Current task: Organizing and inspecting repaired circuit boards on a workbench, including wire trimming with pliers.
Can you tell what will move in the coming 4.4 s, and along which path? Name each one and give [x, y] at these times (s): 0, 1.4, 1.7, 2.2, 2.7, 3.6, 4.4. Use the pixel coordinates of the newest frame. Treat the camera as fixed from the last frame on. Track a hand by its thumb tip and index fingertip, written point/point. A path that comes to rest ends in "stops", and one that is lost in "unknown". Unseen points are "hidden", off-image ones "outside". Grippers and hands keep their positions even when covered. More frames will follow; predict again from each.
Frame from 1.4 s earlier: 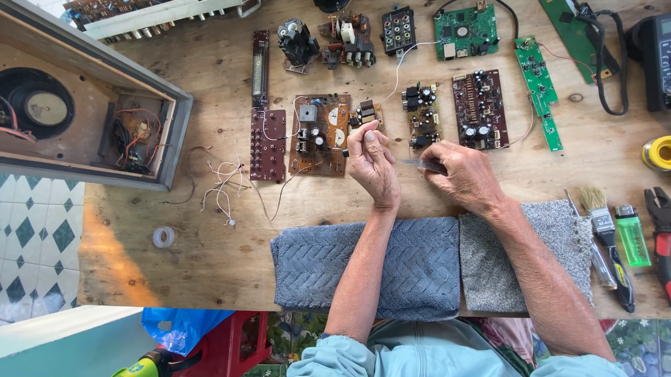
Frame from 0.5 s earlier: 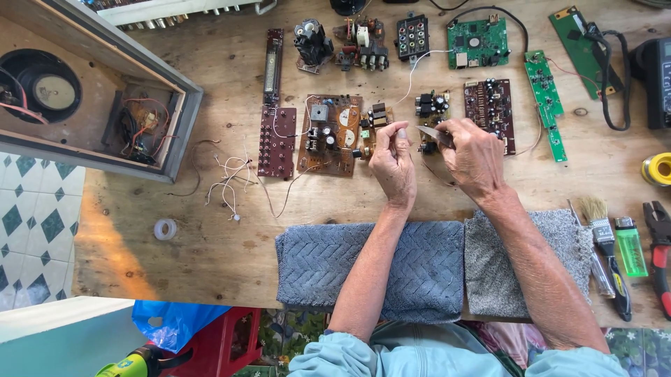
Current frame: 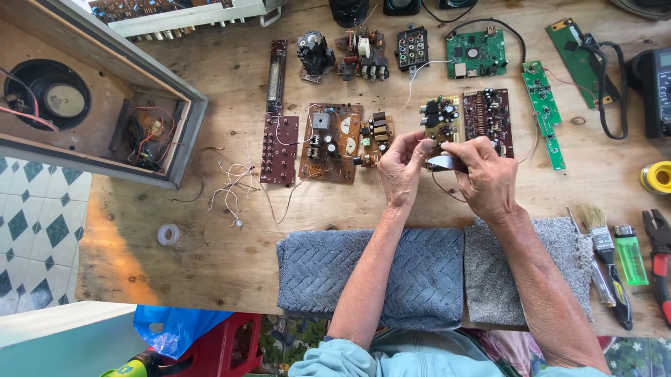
small metal blade: [447, 162] [462, 156] [465, 155] [463, 156] [464, 157] [466, 157] [467, 152]
thin brown wire: [453, 197] [462, 193] [465, 193] stops
left hand: [432, 141]/[426, 134] [422, 140]/[422, 131] [424, 141]/[425, 130] [423, 141]/[422, 138] [427, 144]/[424, 138] [427, 144]/[429, 149] [424, 142]/[427, 143]
right hand: [447, 155]/[443, 148] [451, 148]/[449, 145] [452, 146]/[450, 145] [452, 148]/[450, 147] [457, 148]/[452, 147] [456, 148]/[456, 145] [456, 143]/[454, 141]

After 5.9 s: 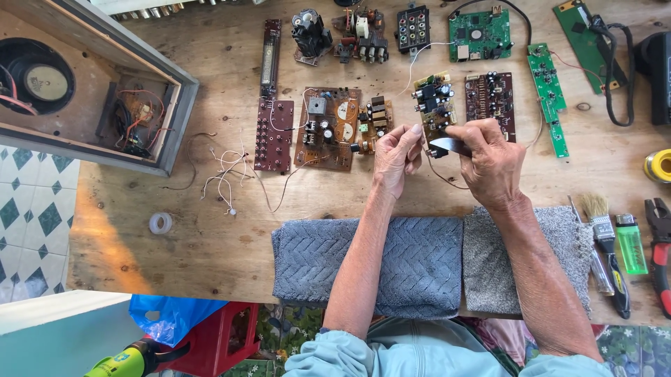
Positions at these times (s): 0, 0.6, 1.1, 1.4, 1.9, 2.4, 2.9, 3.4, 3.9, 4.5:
small metal blade: [449, 145] [448, 135] [434, 133] [453, 123] [566, 112] [541, 116] [574, 113] [573, 109] [578, 109] [579, 104]
thin brown wire: [459, 187] [450, 179] [447, 179] [460, 177] stops
left hand: [420, 126]/[424, 139] [422, 123]/[421, 130] [415, 128]/[411, 134] [413, 127]/[412, 126] [433, 128]/[429, 123] [446, 138]/[438, 126] [440, 137]/[435, 128] [440, 132]/[437, 126] [437, 131]/[441, 123] [547, 118]/[555, 115]
right hand: [455, 135]/[445, 130] [453, 132]/[445, 126] [442, 135]/[436, 129] [451, 127]/[451, 120] [549, 117]/[551, 114] [533, 131]/[542, 119] [550, 126]/[578, 107] [555, 120]/[587, 100] [557, 120]/[579, 110] [570, 116]/[580, 114]

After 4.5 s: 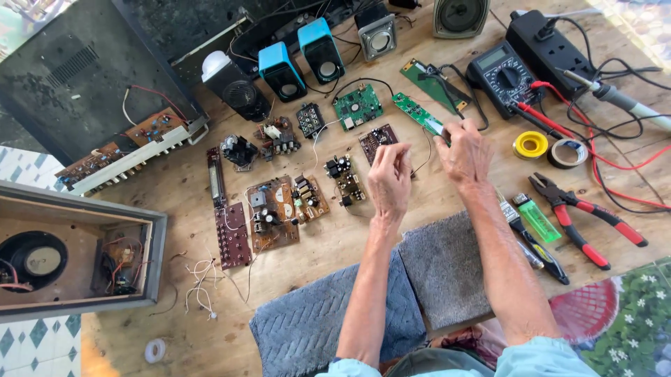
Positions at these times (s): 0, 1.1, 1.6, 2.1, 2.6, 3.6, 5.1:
small metal blade: [438, 130] [448, 142] [440, 143] [438, 143] [441, 137] [435, 141] [424, 138]
long narrow green circuit board: [423, 117] [426, 127] [420, 129] [411, 123] [418, 117] [415, 121] [403, 129]
thin brown wire: [417, 170] [417, 170] [389, 184] [377, 189] [368, 192] [370, 175] [358, 190]
left hand: [405, 152]/[409, 149] [396, 151]/[397, 147] [400, 154]/[400, 140] [391, 153]/[392, 143] [368, 147]/[369, 137] [386, 153]/[388, 146] [375, 152]/[378, 146]
right hand: [437, 140]/[444, 136] [436, 152]/[442, 143] [424, 151]/[432, 141] [416, 150]/[424, 136] [421, 143]/[428, 131] [420, 143]/[424, 132] [408, 148]/[413, 142]

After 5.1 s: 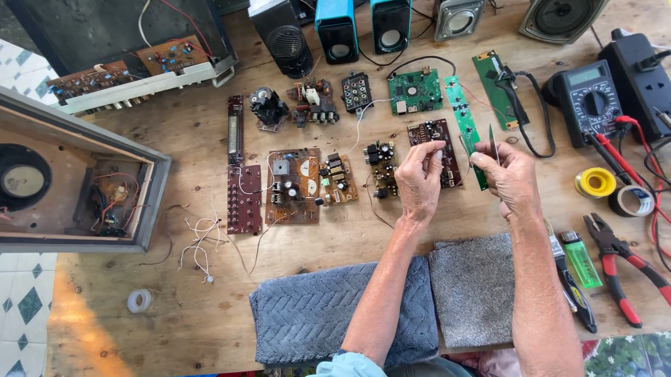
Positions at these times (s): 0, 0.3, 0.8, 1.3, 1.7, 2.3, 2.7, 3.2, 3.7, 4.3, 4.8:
long narrow green circuit board: [467, 129] [472, 128] [465, 131] [451, 135] [452, 136] [455, 131] [455, 132] [453, 130] stops
thin brown wire: [441, 201] [438, 197] [444, 200] [433, 208] [425, 213] [425, 213] [422, 216] [385, 238] [391, 240] [388, 233] [386, 234]
left hand: [437, 150]/[443, 144] [433, 148]/[440, 142] [454, 152]/[450, 141] [445, 144]/[445, 138] [444, 143]/[445, 142] [456, 149]/[448, 144] [450, 148]/[447, 146] [449, 153]/[448, 149] [451, 151]/[450, 149] [438, 149]/[440, 147] [439, 147]/[441, 140]
right hand: [471, 154]/[477, 147] [475, 151]/[479, 145] [470, 158]/[472, 150] [457, 164]/[462, 158] [459, 165]/[463, 159] [461, 163]/[467, 156] [462, 160]/[469, 152] [456, 163]/[466, 151] [463, 159]/[472, 152] [458, 160]/[468, 153] [456, 160]/[466, 153]

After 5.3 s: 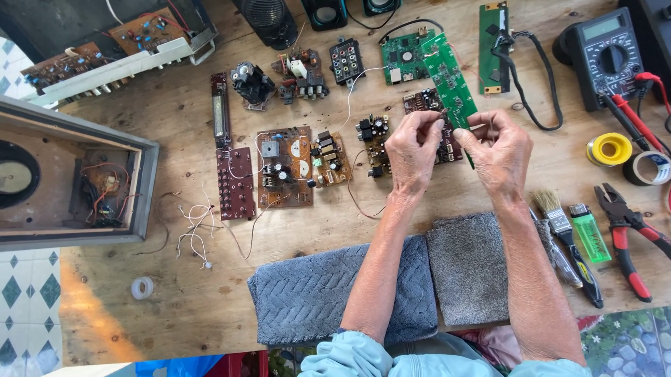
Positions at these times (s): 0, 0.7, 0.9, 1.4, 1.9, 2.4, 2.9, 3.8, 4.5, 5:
small metal blade: [477, 128] [495, 120] [497, 116] [498, 116] [485, 122] [481, 135] [473, 123] [463, 121] stops
long narrow green circuit board: [454, 94] [460, 93] [461, 95] [462, 96] [457, 110] [458, 108] [457, 111] [456, 114] [458, 109] [458, 107]
left hand: [440, 120]/[439, 115] [442, 128]/[445, 106] [442, 127]/[447, 106] [439, 129]/[438, 101] [444, 128]/[443, 119] [438, 120]/[442, 115] [441, 119]/[444, 115] [458, 130]/[443, 118] [450, 125]/[442, 114] [447, 124]/[441, 113]
right hand: [457, 131]/[467, 122] [460, 128]/[471, 120] [460, 129]/[472, 122] [463, 128]/[474, 121] [457, 135]/[468, 129] [452, 132]/[462, 125] [458, 125]/[463, 132] [468, 131]/[462, 111] stops

